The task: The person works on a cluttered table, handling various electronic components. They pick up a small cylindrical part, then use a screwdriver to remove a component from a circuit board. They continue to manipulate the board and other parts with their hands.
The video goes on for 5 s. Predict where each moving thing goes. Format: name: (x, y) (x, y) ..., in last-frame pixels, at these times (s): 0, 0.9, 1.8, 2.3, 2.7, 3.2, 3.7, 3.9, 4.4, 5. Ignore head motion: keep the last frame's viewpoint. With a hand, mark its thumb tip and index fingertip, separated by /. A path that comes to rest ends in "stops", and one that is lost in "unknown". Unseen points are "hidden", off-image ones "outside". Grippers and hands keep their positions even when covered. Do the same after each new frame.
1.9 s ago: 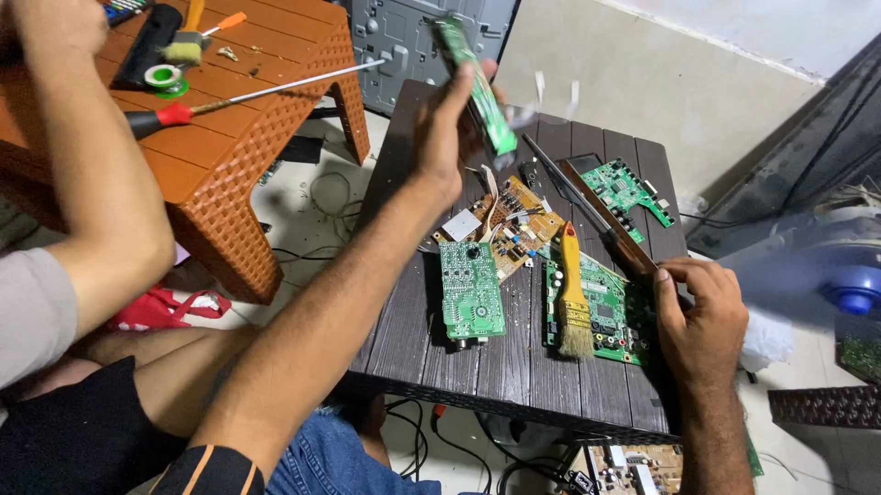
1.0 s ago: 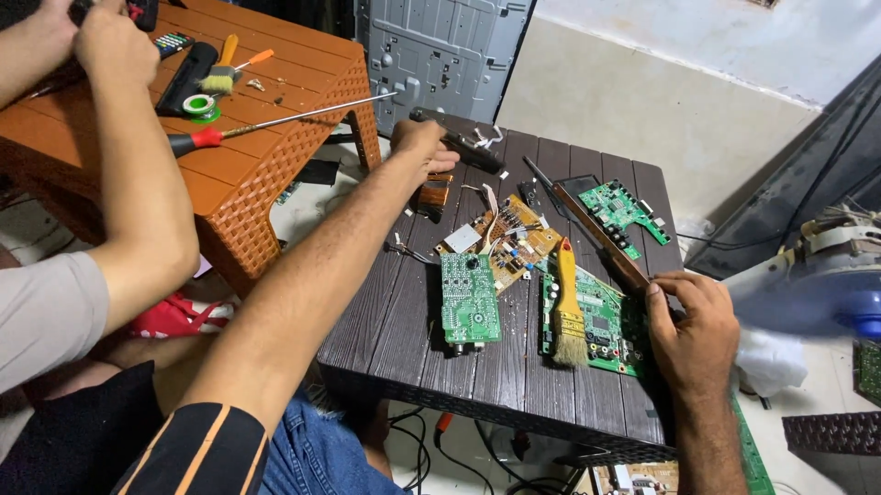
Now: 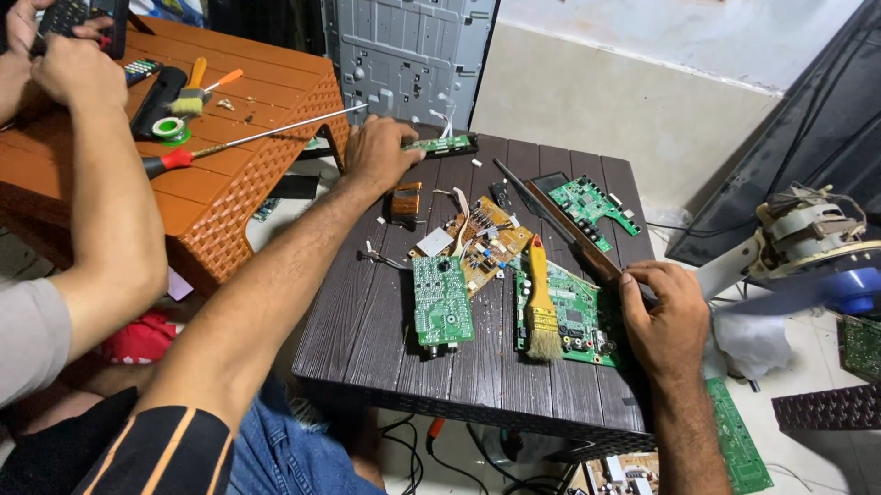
curled orange flex ribbon cable: (405, 202) (398, 184) (404, 198) (465, 292) (493, 308) (454, 311) (480, 343) (486, 348) (468, 355) (465, 265)
orange hacksaw blade: (592, 252) (593, 251) (588, 254) (586, 283) stops
left hand: (420, 154)/(415, 139) (407, 196)/(419, 166) (409, 210)/(421, 179) (463, 296)/(476, 283) (464, 356)/(470, 285) (427, 308)/(438, 288) (455, 400)/(455, 314) (451, 425)/(453, 322) (433, 428)/(454, 331) (439, 300)/(460, 279)
right hand: (627, 275)/(624, 275) (630, 279)/(628, 278) (623, 283)/(621, 279) (454, 344)/(471, 345) (489, 334)/(479, 342) (443, 348)/(444, 367) (491, 361)/(474, 350) (508, 367)/(493, 341) (490, 367)/(496, 344) (504, 368)/(537, 320)

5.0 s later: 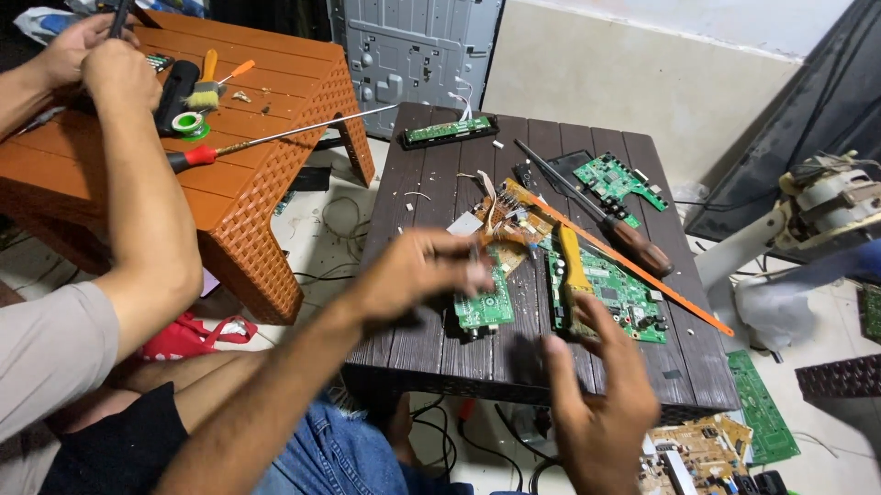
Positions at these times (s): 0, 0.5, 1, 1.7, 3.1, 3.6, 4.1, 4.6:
curled orange flex ribbon cable: (501, 245) (457, 152) (453, 152) (474, 177) (465, 361) (474, 412) (465, 408) (493, 405)
left hand: (482, 280)/(497, 259) (452, 181)/(449, 138) (453, 178)/(444, 140) (446, 168)/(473, 157) (457, 337)/(481, 333) (486, 400)/(499, 374) (456, 374)/(467, 356) (499, 398)/(517, 366)
right hand: (551, 345)/(582, 295) (624, 355)/(661, 331) (629, 362)/(638, 335) (607, 364)/(611, 346) (594, 354)/(591, 352) (633, 422)/(622, 414) (798, 377)/(791, 370) outside/(874, 357)

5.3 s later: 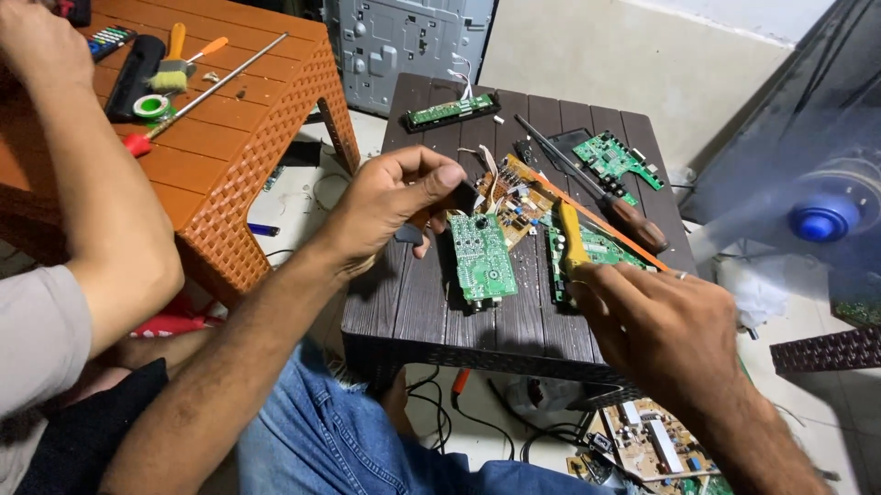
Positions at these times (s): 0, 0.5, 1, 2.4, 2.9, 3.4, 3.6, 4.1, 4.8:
curled orange flex ribbon cable: (434, 213) (426, 221) (423, 218) (364, 190) (408, 166) (439, 149) stops
small green and tan circuit board with wires: (483, 257) (483, 257) (483, 257) (483, 257) (483, 257) (483, 257) (483, 257) (480, 276) (430, 203)
left hand: (453, 179)/(458, 179) (433, 180)/(446, 189) (417, 180)/(436, 185) (393, 177)/(400, 189) (456, 130)/(446, 130) (464, 163)/(450, 136) (460, 179)/(456, 151) (513, 243)/(481, 183) (419, 162)/(456, 134)
right hand: (577, 286)/(571, 286) (618, 276)/(612, 282) (581, 320)/(568, 304) (784, 276)/(771, 277) (616, 416)/(597, 407) (604, 407)/(583, 394) (608, 395)/(593, 382) (600, 352)/(587, 341) (611, 346)/(598, 337)

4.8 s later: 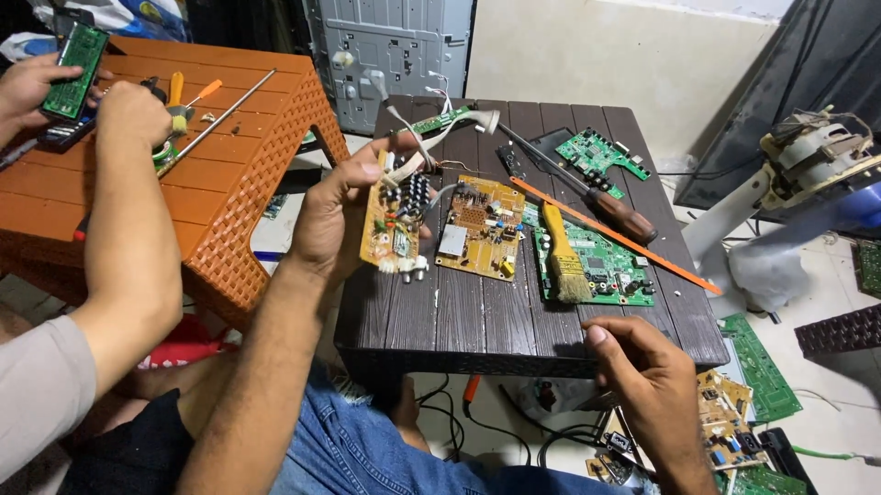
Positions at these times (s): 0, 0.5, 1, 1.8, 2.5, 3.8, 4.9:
small green and tan circuit board with wires: (395, 213) (393, 244) (434, 220) (470, 177) stops
yellow-brown circuit board with metal heatsink: (480, 227) (480, 227) (480, 227) (484, 227) (493, 217) (519, 113) (533, 127)
left hand: (378, 176)/(416, 146) (388, 205)/(411, 190) (415, 199)/(420, 192) (497, 193)/(491, 180) (509, 180)/(501, 154) (491, 115)/(484, 107) (445, 82)/(496, 145)
right hand: (594, 337)/(582, 329) (558, 234)/(551, 219) (534, 148)/(536, 139) (537, 194)/(531, 186) (558, 174)/(558, 166) (598, 120)/(601, 119) (601, 115)/(609, 115)

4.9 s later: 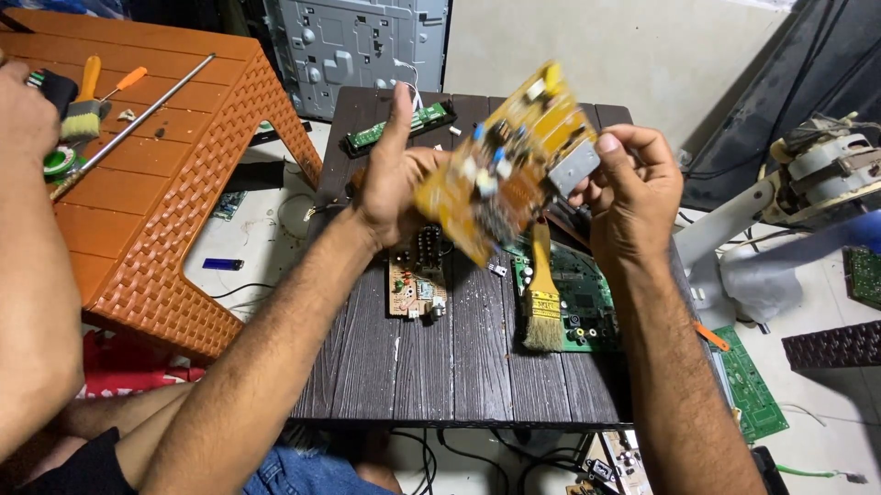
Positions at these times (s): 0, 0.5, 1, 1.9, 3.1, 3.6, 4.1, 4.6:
yellow-brown circuit board with metal heatsink: (512, 162) (503, 196) (471, 123) (478, 117) (489, 117) (496, 124) stops
left hand: (398, 99)/(467, 177) (503, 175)/(502, 174) (470, 151)/(461, 120) (483, 162)/(472, 124) (491, 185)/(487, 136) (495, 172)/(493, 148) (497, 166)/(493, 155) (484, 171)/(479, 157)
right hand: (599, 139)/(608, 138) (586, 142)/(588, 144) (529, 170)/(530, 170) (523, 175)/(518, 175) (504, 184)/(505, 182) (504, 187)/(507, 185) (498, 188)/(503, 188) (505, 190)/(512, 187)

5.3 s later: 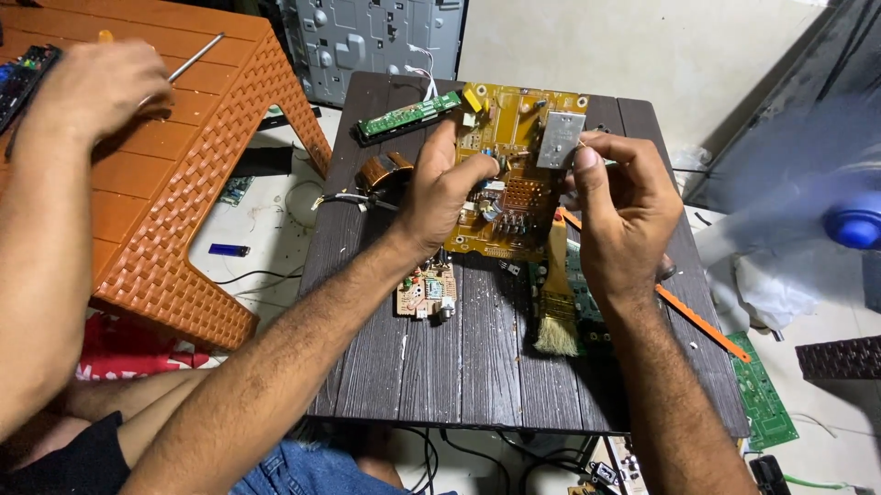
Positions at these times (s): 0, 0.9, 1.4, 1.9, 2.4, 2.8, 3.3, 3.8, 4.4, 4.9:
yellow-brown circuit board with metal heatsink: (518, 172) (524, 171) (523, 172) (521, 173) (535, 192) (524, 173) (523, 170) (519, 169) (530, 164) (537, 165)
left hand: (488, 173)/(476, 122) (508, 158)/(471, 113) (504, 159)/(466, 115) (514, 151)/(471, 107) (515, 179)/(516, 176) (510, 175)/(512, 161) (510, 168)/(516, 140) (508, 161)/(508, 137) (513, 175)/(519, 155) (520, 179)/(526, 162)
right hand: (588, 148)/(581, 151) (593, 149)/(585, 152) (589, 150)/(583, 157) (587, 150)/(582, 156) (601, 146)/(597, 153) (568, 159)/(568, 160) (534, 176)/(534, 171) (526, 181)/(527, 175) (533, 173)/(533, 171) (544, 169)/(540, 172)

